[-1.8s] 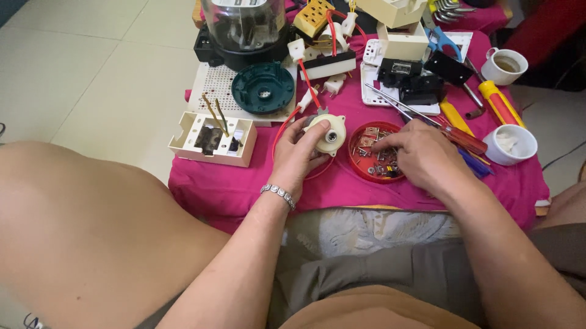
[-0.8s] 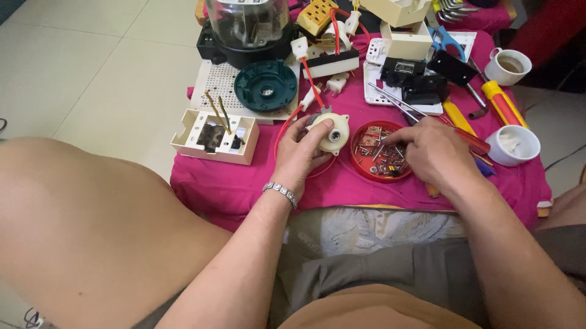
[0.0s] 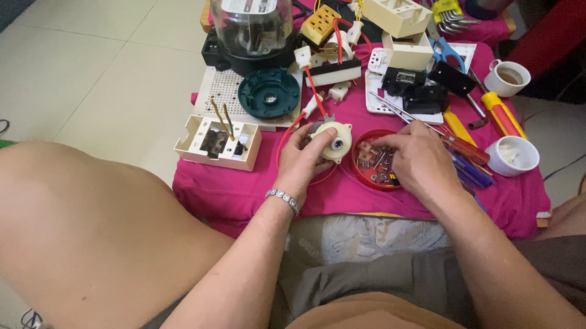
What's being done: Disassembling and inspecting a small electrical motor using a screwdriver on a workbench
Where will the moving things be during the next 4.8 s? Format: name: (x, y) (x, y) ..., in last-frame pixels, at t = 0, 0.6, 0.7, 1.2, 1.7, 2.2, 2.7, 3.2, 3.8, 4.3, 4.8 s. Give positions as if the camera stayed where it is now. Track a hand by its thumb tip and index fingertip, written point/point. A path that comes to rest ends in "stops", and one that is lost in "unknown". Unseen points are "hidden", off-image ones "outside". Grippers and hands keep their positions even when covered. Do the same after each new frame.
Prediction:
right hand: (403, 150)/(377, 145) (409, 151)/(383, 145) (417, 146)/(388, 141) (414, 145)/(386, 141) (421, 152)/(393, 156) (422, 166)/(384, 175) (411, 174)/(383, 178) (407, 175)/(378, 177) (409, 170)/(380, 168) (409, 166)/(378, 161) (401, 174)/(372, 174)

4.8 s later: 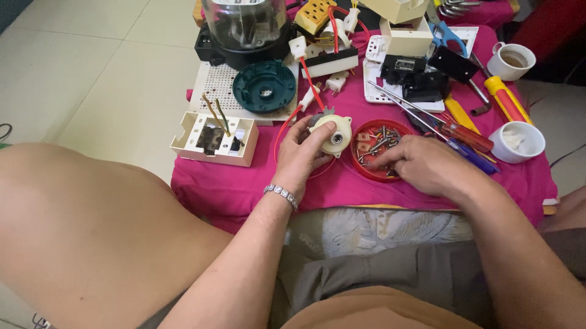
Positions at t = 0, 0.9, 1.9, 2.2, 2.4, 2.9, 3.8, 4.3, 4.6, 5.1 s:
right hand: (400, 165)/(371, 165) (423, 152)/(387, 160) (439, 159)/(403, 164) (439, 155)/(405, 167) (428, 159)/(395, 169) (416, 143)/(423, 143) (414, 137)/(418, 132) (394, 146)/(390, 139) (381, 157)/(372, 153) (404, 140)/(396, 135)

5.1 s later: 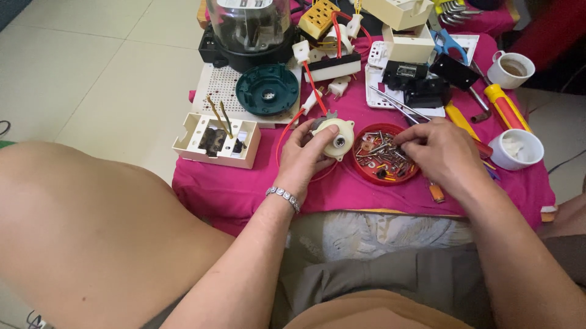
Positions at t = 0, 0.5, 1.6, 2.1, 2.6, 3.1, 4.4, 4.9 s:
small electric motor with cream plastic cap: (333, 137) (334, 138) (334, 137) (334, 137) (334, 137) (337, 137) (344, 130) (344, 130)
long metal screw: hidden hidden hidden (377, 147) (374, 155) (360, 128) hidden hidden
left hand: (340, 126)/(316, 122) (341, 126)/(317, 122) (340, 126)/(317, 122) (341, 127)/(317, 122) (341, 126)/(317, 122) (350, 131)/(321, 120) (362, 143)/(318, 118) (364, 141)/(321, 112)
right hand: (406, 146)/(398, 140) (388, 159)/(377, 154) (382, 161)/(380, 154) (392, 145)/(392, 138) (379, 147)/(379, 136) (363, 135)/(364, 125) (372, 124)/(378, 130) (374, 122)/(383, 128)

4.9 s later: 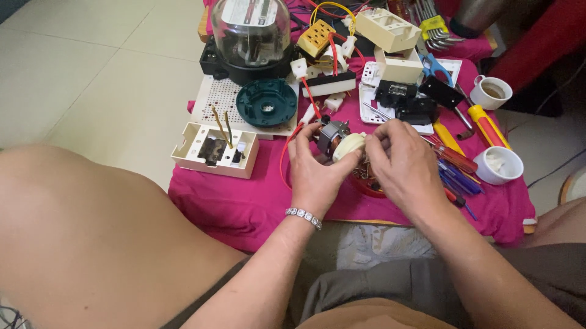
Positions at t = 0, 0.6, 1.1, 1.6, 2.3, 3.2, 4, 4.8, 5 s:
left hand: (361, 154)/(319, 125) (358, 152)/(315, 122) (359, 154)/(316, 122) (362, 155)/(319, 123) (363, 157)/(321, 123) (364, 163)/(325, 124) (364, 164)/(326, 124) (351, 136)/(314, 124) (349, 133)/(319, 128)
right hand: (369, 137)/(377, 142) (372, 139)/(376, 143) (381, 135)/(374, 151) (378, 136)/(371, 151) (374, 146)/(379, 151) (379, 146)/(379, 146) (379, 145)/(378, 147) (363, 133)/(347, 139) (365, 128)/(344, 139)

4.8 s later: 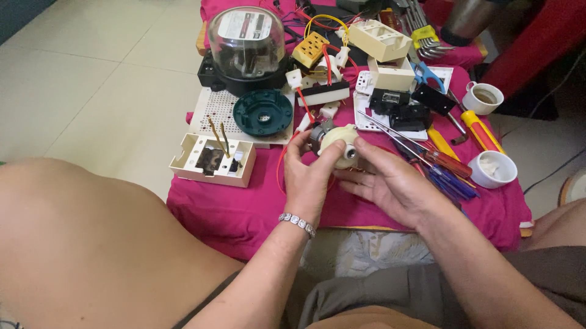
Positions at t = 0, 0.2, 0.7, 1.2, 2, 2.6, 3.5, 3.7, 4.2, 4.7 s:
small electric motor with cream plastic cap: (337, 145) (335, 146) (341, 143) (363, 149) (367, 174) (341, 158) (325, 159) stops
left hand: (344, 145)/(308, 134) (341, 142)/(313, 138) (335, 129)/(331, 130) (362, 149)/(342, 126) (367, 187)/(348, 147) (353, 169)/(323, 139) (340, 169)/(307, 143) stops
right hand: (354, 142)/(341, 148) (356, 138)/(338, 148) (354, 143)/(342, 133) (374, 146)/(361, 127) (371, 176)/(357, 135) (388, 155)/(390, 143) (360, 183)/(359, 180) (358, 182)/(357, 179) (357, 178)/(356, 176) (358, 183)/(358, 181)

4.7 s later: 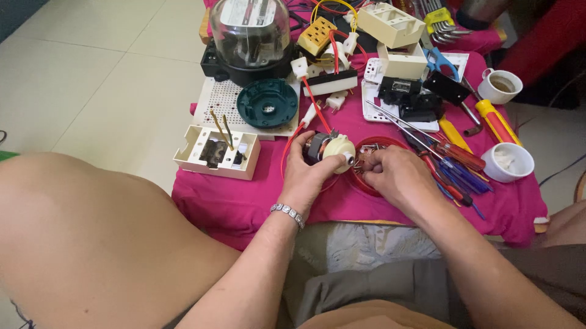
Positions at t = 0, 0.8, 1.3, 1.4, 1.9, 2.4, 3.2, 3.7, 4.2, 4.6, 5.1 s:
long metal screw: (358, 164) (360, 142) (360, 143) (360, 143) (360, 144) hidden hidden (363, 148) stops
left hand: (347, 160)/(314, 134) (356, 166)/(321, 131) (355, 162)/(321, 125) (356, 165)/(322, 125) (356, 165)/(322, 122) (356, 165)/(323, 122) (358, 169)/(327, 124) stops
right hand: (365, 175)/(366, 173) (362, 145)/(362, 139) (364, 144)/(368, 140) (366, 143)/(369, 140) (365, 144)/(369, 143) (363, 144)/(370, 148) (368, 145)/(370, 152) (370, 148)/(372, 151) stops

